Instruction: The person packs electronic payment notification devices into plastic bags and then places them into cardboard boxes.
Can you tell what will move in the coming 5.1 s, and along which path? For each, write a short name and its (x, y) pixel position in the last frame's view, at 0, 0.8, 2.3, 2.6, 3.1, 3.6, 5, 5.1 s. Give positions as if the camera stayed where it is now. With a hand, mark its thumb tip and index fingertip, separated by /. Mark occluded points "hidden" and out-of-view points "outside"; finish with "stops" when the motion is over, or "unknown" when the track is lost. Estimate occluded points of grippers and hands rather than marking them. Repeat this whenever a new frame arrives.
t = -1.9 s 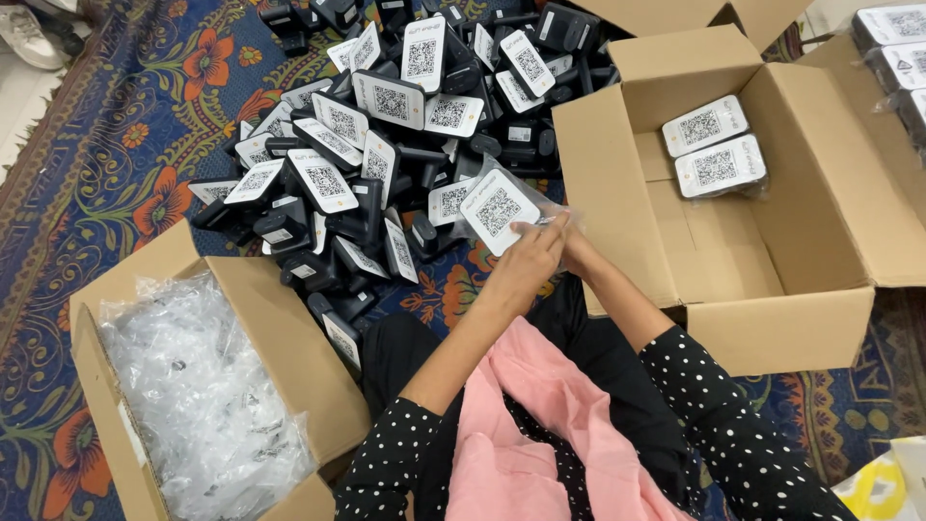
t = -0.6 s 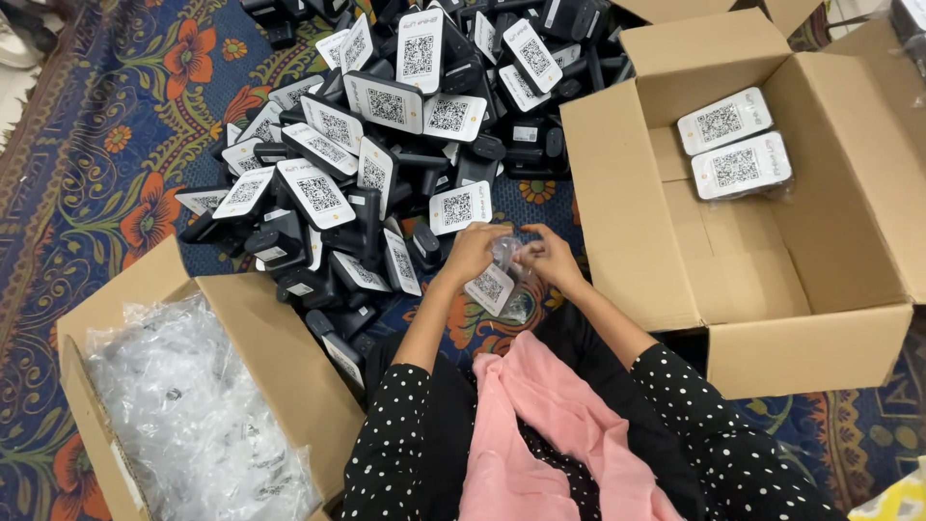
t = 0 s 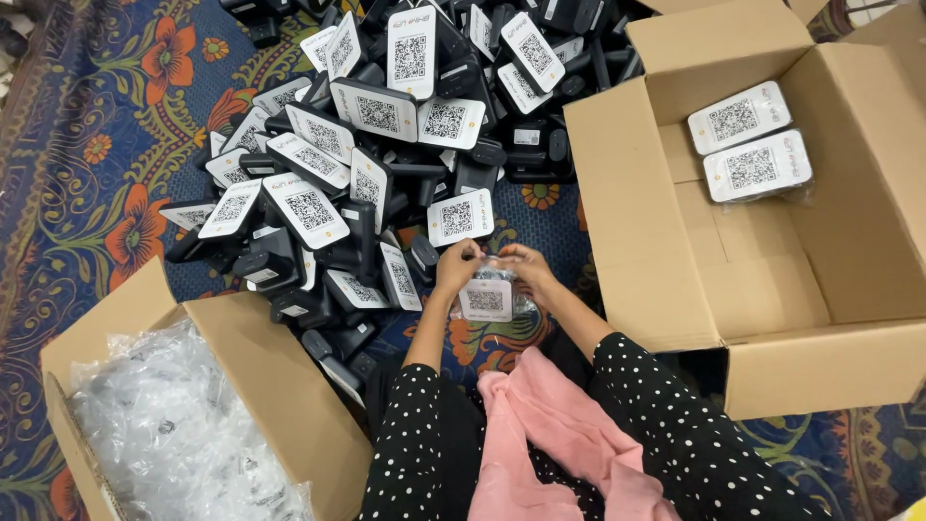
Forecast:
QR payment device in clear bag: (488, 297) (489, 228) (784, 234) (770, 214) stops
left hand: (483, 257)/(477, 256) (438, 221)/(448, 221) (748, 243)/(736, 230) (617, 193)/(610, 173) (330, 267)/(318, 253) (216, 371)/(203, 362) (459, 267)/(458, 229) (439, 250)/(391, 224)
right hand: (493, 266)/(498, 256) (544, 232)/(550, 236) (753, 241)/(786, 265) (674, 197)/(724, 189) (352, 282)/(349, 264) (271, 385)/(248, 366) (545, 234)/(534, 239) (560, 230)/(534, 230)

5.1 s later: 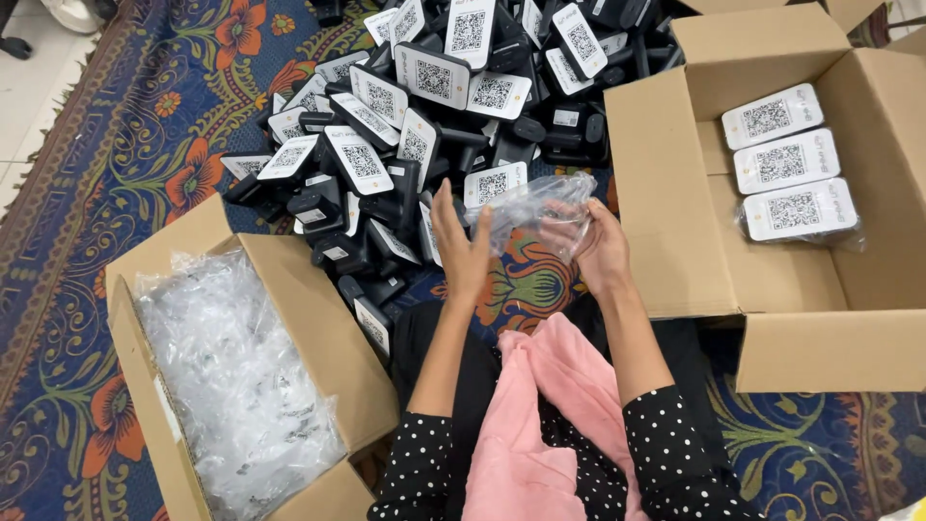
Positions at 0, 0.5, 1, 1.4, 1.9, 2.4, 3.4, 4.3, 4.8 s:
clear plastic bag: (540, 214) (536, 214) (537, 219) (521, 238) (522, 241) (511, 228) (524, 227) (452, 223) (450, 223)
left hand: (486, 209)/(445, 183) (481, 210)/(482, 202) (473, 208)/(482, 211) (445, 182)/(459, 174) (440, 182)/(459, 175) (456, 186)/(458, 190) (558, 269)/(542, 223) (432, 229)/(435, 208) (432, 230)/(432, 210)
right hand: (595, 203)/(571, 202) (573, 217)/(566, 197) (583, 218)/(578, 196) (591, 226)/(536, 232) (568, 231)/(538, 202) (561, 240)/(535, 198) (575, 227)/(560, 206) (488, 217)/(484, 220) (510, 216)/(509, 216)

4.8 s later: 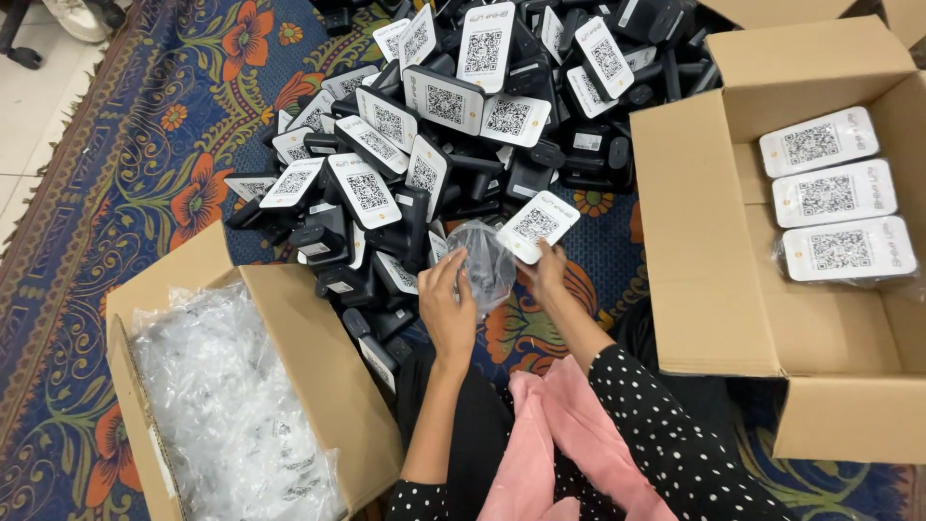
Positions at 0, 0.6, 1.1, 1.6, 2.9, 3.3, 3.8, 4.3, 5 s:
black QR payment device: (537, 226) (632, 308) (574, 350) (552, 318) (526, 322) (532, 314) (536, 299) (551, 325) (525, 326)
clear plastic bag: (482, 265) (537, 301) (530, 310) (502, 297) (541, 310) (543, 308) (546, 297) (553, 314) (535, 311)
left hand: (462, 273)/(462, 250) (514, 297)/(525, 262) (510, 320)/(532, 278) (572, 353)/(588, 306) (571, 335)/(572, 314) (477, 290)/(493, 289) (482, 296)/(488, 279) (561, 304)/(540, 261) (606, 316)/(602, 312)
right hand: (541, 240)/(539, 239) (662, 301)/(637, 273) (587, 331)/(577, 308) (583, 319)/(576, 305) (554, 288)/(563, 293) (574, 308)/(563, 303) (586, 303)/(572, 299) stops

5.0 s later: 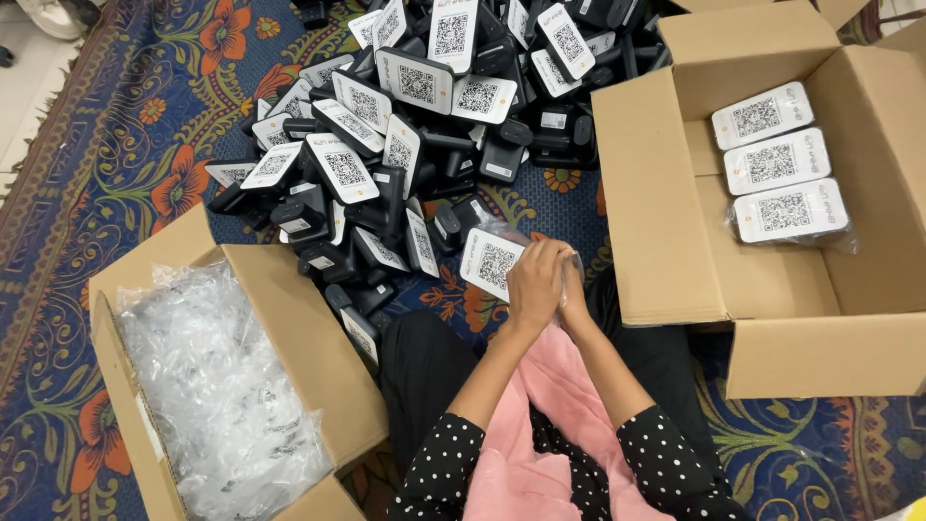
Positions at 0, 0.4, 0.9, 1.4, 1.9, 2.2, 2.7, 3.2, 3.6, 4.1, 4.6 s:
black QR payment device: (496, 263) (515, 274) (483, 275) (492, 281) (501, 281) (502, 273) (496, 273) (482, 245) (585, 158) (799, 215) (780, 271)
clear plastic bag: (508, 260) (515, 264) (475, 258) (481, 265) (496, 266) (498, 262) (496, 266) (481, 251) (591, 165) (805, 220) (784, 274)
left hand: (567, 252)/(564, 251) (484, 241)/(490, 242) (430, 254)/(437, 251) (454, 280)/(443, 253) (472, 245)/(470, 248) (481, 237)/(463, 231) (489, 250)/(485, 243) (453, 234)/(451, 241) (527, 183)/(541, 176) (730, 206)/(739, 210) (741, 279)/(748, 283)
right hand: (550, 256)/(540, 252) (506, 255)/(503, 245) (501, 276)/(521, 200) (497, 248)/(491, 215) (497, 239)/(493, 220) (479, 238)/(472, 215) (485, 254)/(481, 247) (519, 229)/(521, 235) (594, 183)/(602, 171) (774, 233)/(814, 231) (803, 290)/(809, 283)

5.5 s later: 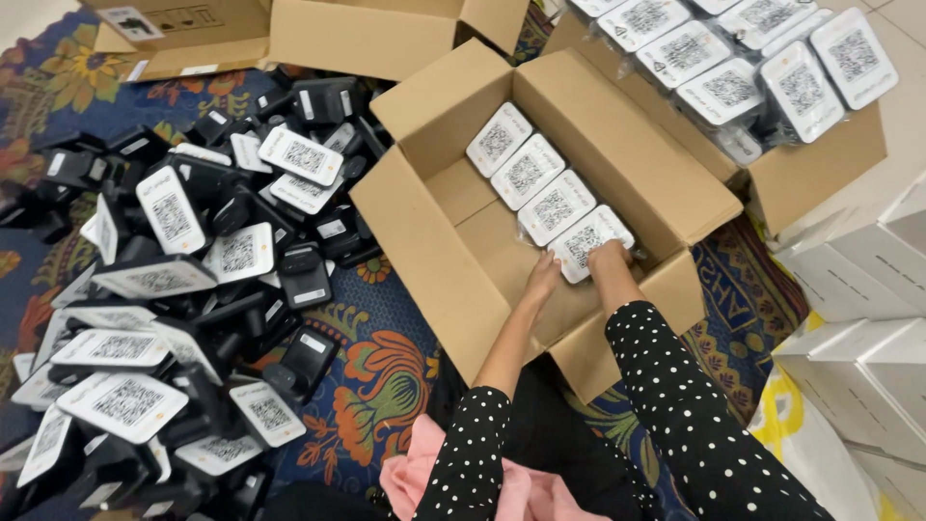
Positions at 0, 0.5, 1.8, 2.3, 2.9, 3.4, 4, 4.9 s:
black QR payment device: (589, 242) (567, 258) stops
clear plastic bag: (593, 243) (570, 261) stops
clear plastic bag: hidden hidden outside (257, 371) (344, 385) (338, 389) (306, 406) (304, 404)
crumpled clear plastic bag: hidden hidden hidden hidden (308, 501) (289, 497) stops
left hand: (556, 258)/(551, 249) (314, 307)/(299, 294) outside (279, 426)/(259, 405) (297, 421)/(271, 410) (290, 407)/(289, 403) (228, 421)/(233, 418) (263, 403)/(192, 410)
right hand: (619, 243)/(617, 252) (329, 317)/(326, 287) outside (309, 351)/(318, 311) (344, 339)/(360, 352) (358, 335)/(344, 330) (342, 393)/(328, 384) (349, 365)/(323, 352)

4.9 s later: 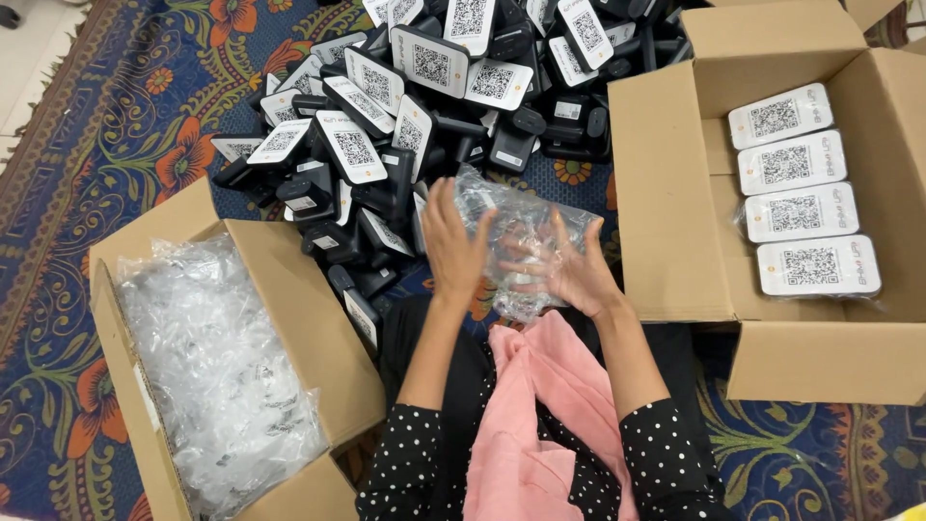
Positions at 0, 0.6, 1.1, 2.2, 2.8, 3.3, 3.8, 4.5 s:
clear plastic bag: (524, 232) (530, 251) (414, 217) (473, 226) (458, 217) (484, 175) (507, 148) (562, 139)
black QR payment device: (420, 220) (420, 220) hidden (549, 232) (540, 232) (549, 232) (533, 200) (559, 181)
left hand: (496, 208)/(446, 179) (503, 259)/(507, 233) (389, 214)/(381, 199) (445, 221)/(452, 190) (468, 223)/(494, 187) (484, 235)/(516, 190) (536, 255)/(560, 221) (515, 236)/(503, 179)
right hand: (604, 218)/(552, 203) (567, 220)/(531, 236) (452, 254)/(461, 246) (587, 234)/(579, 238) (573, 229)/(567, 227) (577, 226)/(571, 232) (578, 228)/(566, 226) (587, 231)/(570, 230)

